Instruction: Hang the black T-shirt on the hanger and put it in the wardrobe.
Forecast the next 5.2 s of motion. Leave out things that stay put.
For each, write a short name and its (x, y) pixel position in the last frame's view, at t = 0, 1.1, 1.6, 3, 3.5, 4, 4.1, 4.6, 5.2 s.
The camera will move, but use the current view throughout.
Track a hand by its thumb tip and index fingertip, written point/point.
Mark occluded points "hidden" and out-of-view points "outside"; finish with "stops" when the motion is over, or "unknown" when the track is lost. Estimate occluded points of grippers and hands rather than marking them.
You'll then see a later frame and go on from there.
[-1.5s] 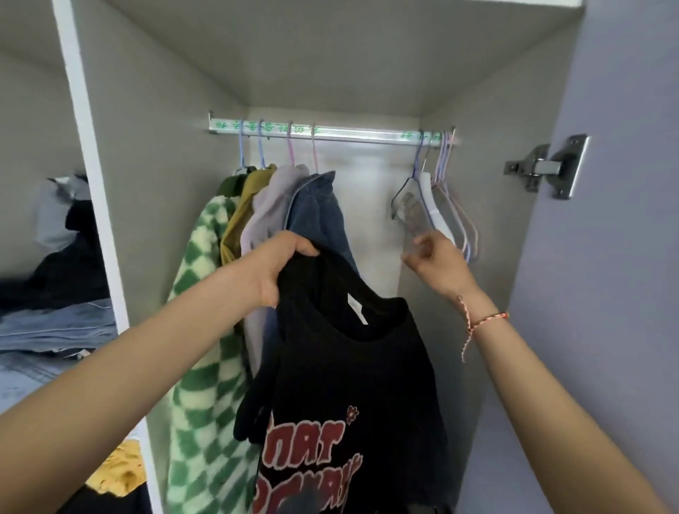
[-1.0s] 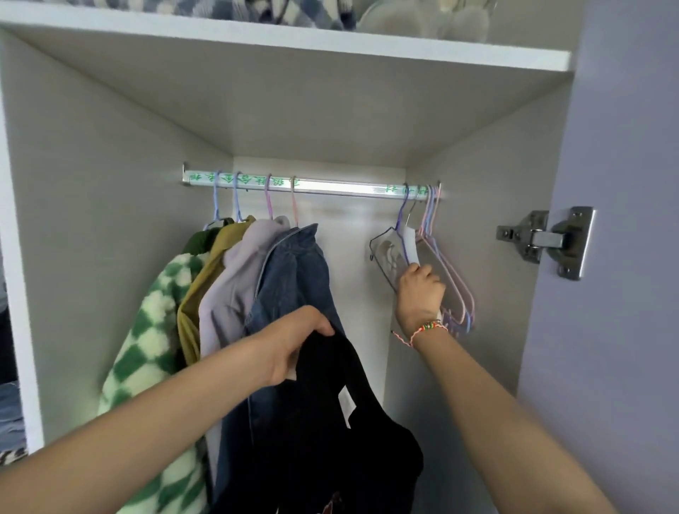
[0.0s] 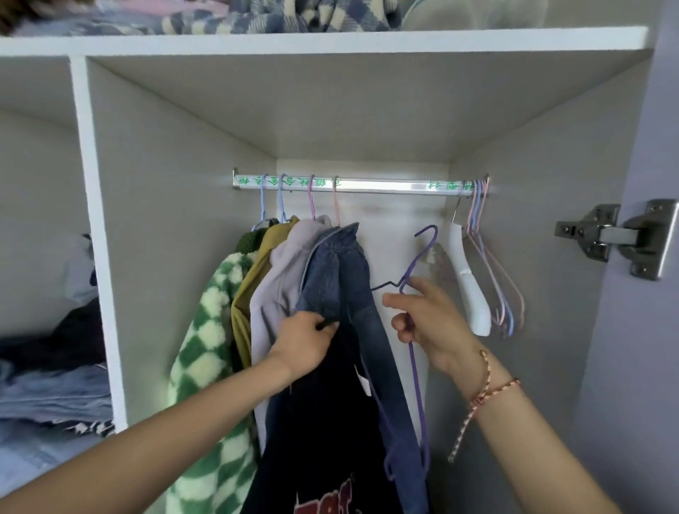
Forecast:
black printed T-shirt: (324, 461) outside outside outside outside outside outside outside outside
purple wire hanger: (403, 318) outside outside outside outside outside outside outside outside
left hand: (333, 321)/(321, 346) (296, 451)/(272, 483) (296, 471)/(287, 462) outside outside outside outside outside outside
right hand: (387, 298)/(395, 281) outside outside outside outside outside outside outside outside

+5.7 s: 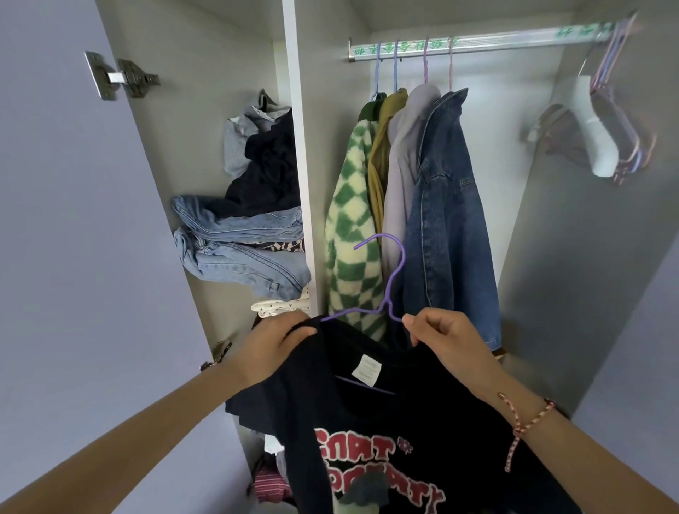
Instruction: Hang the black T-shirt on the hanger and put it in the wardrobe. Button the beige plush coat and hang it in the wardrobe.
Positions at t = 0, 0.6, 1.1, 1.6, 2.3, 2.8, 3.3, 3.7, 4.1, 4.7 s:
black printed T-shirt: (371, 450) (517, 391) (533, 264) (490, 205) (489, 222) (481, 198) hidden hidden hidden hidden
purple wire hanger: (380, 313) (494, 201) (551, 77) (506, 62) (494, 80) (481, 82) hidden hidden hidden hidden
left hand: (319, 325)/(309, 333) (407, 240)/(409, 232) (522, 161)/(533, 161) (441, 133)/(444, 122) (429, 173)/(435, 164) (316, 233)/(327, 232) unknown
right hand: (402, 314)/(416, 346) (534, 230)/(511, 228) (545, 108)/(529, 131) (498, 78)/(488, 89) (464, 121)/(477, 107) (284, 217)/(272, 217) unknown

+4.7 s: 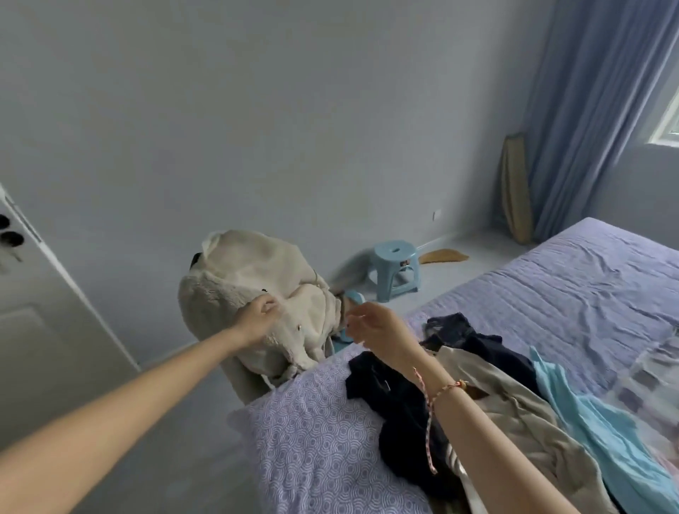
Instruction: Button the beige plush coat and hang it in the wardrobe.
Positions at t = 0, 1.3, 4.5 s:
beige plush coat: (260, 302) (249, 292) outside
left hand: (281, 306)/(278, 304) (207, 288)/(197, 291) (658, 344)/(630, 340)
right hand: (347, 321)/(344, 320) (254, 295)/(249, 297) outside

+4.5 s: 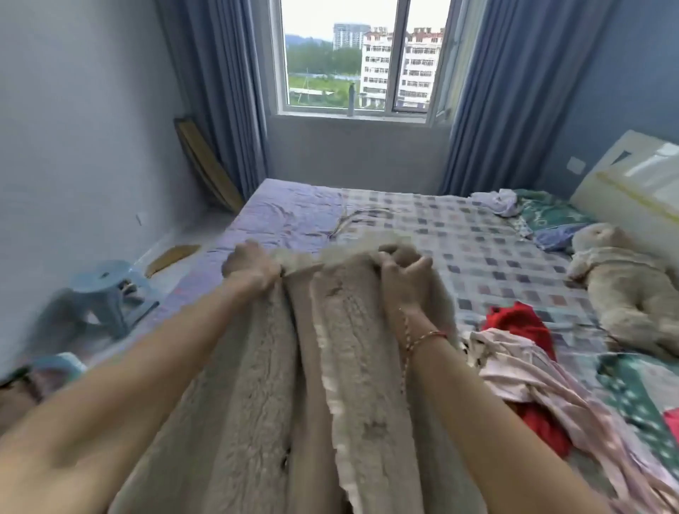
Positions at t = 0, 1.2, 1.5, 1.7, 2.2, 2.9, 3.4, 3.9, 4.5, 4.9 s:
beige plush coat: (313, 403) (332, 451) (331, 446) (329, 435) (332, 428) (330, 461) (333, 462) (328, 448) stops
left hand: (270, 259)/(261, 264) (343, 440)/(320, 431) (311, 426)/(310, 422) (324, 391)/(326, 393) (335, 390)/(342, 395) (322, 404)/(326, 413) (334, 406)/(334, 412) (325, 402)/(327, 398) (324, 411)/(327, 408) (324, 415)/(328, 416)
right hand: (380, 263)/(409, 257) (350, 410)/(353, 417) (368, 422)/(378, 419) (346, 435)/(359, 432) (337, 378)/(330, 379) (345, 435)/(353, 436) (351, 413)/(347, 414) (331, 396)/(325, 403) (332, 407)/(332, 412) (331, 411)/(334, 413)

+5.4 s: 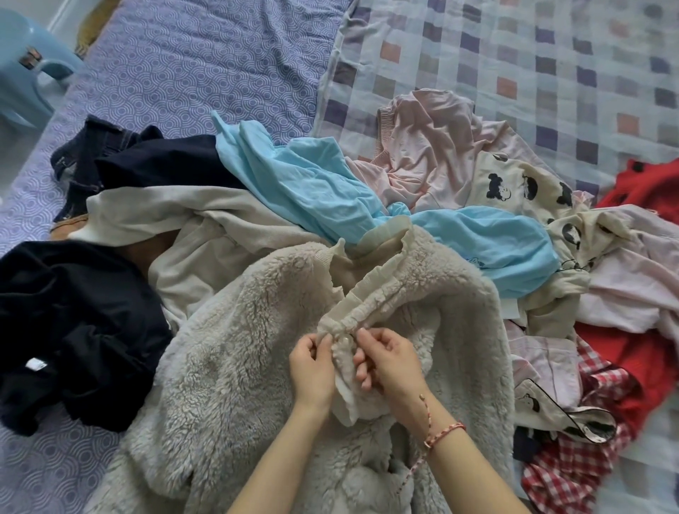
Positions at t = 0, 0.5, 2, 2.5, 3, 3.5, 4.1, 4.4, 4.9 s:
beige plush coat: (334, 413) (331, 428) (346, 463) (340, 449) (350, 436) (333, 444) (340, 459) (338, 461) (342, 452)
left hand: (322, 335)/(329, 341) (320, 328)/(340, 333) (343, 474)/(355, 468) (334, 455)/(349, 451) (339, 436)/(336, 420) (328, 450)/(335, 445) (343, 460)/(349, 457) (347, 444)/(344, 478) (340, 460)/(347, 459)
right hand: (362, 332)/(360, 341) outside/(363, 457) (356, 461)/(347, 455) (354, 454)/(356, 443) (392, 441)/(394, 476) (344, 451)/(360, 491) (357, 471)/(359, 486) (351, 464)/(353, 492) (354, 469)/(354, 488)

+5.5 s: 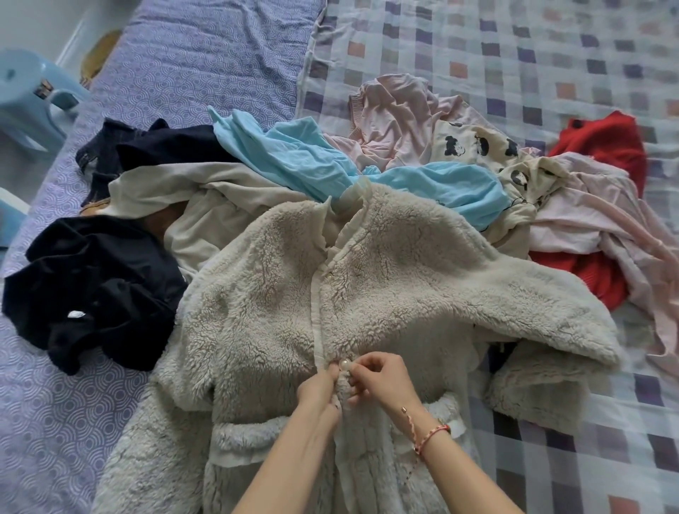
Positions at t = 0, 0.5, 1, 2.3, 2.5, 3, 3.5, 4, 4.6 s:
beige plush coat: (334, 355) (336, 359) (334, 375) (339, 376) stops
left hand: (336, 372)/(341, 369) (334, 409)/(333, 422) (329, 454)/(336, 479) (305, 455)/(307, 442) (289, 478)/(303, 476) (283, 462)/(287, 459) (325, 503)/outside outside outside
right hand: (345, 366)/(349, 374) (358, 392)/(358, 400) (355, 483)/(349, 478) (361, 458)/(376, 473) (350, 467)/(378, 470) (377, 502)/(368, 456) outside/(396, 495) outside outside

